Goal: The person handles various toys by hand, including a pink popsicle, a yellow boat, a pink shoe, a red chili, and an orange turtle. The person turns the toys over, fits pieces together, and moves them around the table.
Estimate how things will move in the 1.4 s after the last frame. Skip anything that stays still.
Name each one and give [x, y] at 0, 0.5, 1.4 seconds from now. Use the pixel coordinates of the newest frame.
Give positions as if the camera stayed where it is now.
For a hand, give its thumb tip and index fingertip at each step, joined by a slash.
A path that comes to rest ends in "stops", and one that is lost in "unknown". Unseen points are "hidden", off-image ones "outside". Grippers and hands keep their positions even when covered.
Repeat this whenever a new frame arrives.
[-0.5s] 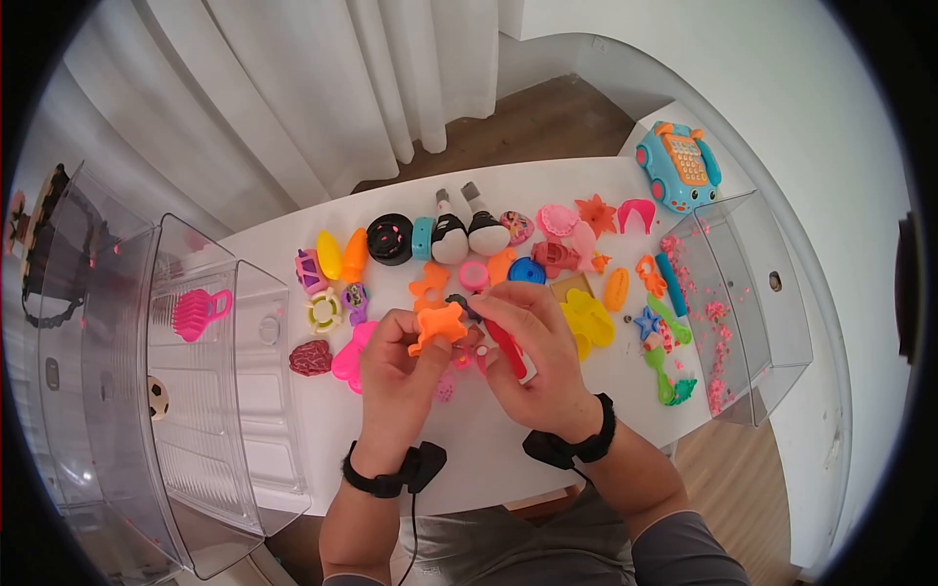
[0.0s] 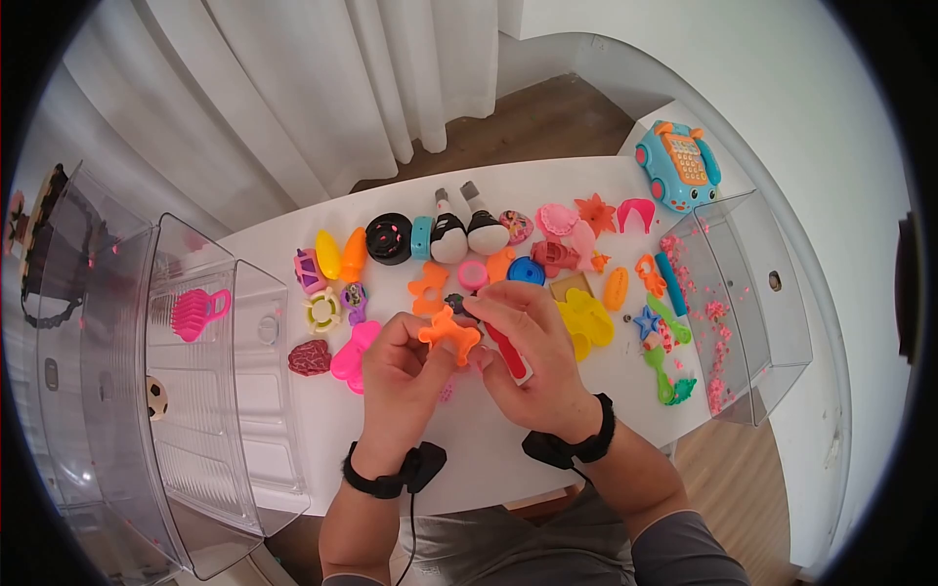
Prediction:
orange toy turtle: [450, 334] [490, 387] [539, 425]
red toy chili: [506, 352] [500, 310] [507, 323]
left hand: [450, 336]/[445, 331] [488, 389]/[477, 375] [533, 437]/[534, 422]
right hand: [501, 350]/[474, 302] [524, 328]/[508, 287] [587, 285]/[589, 247]

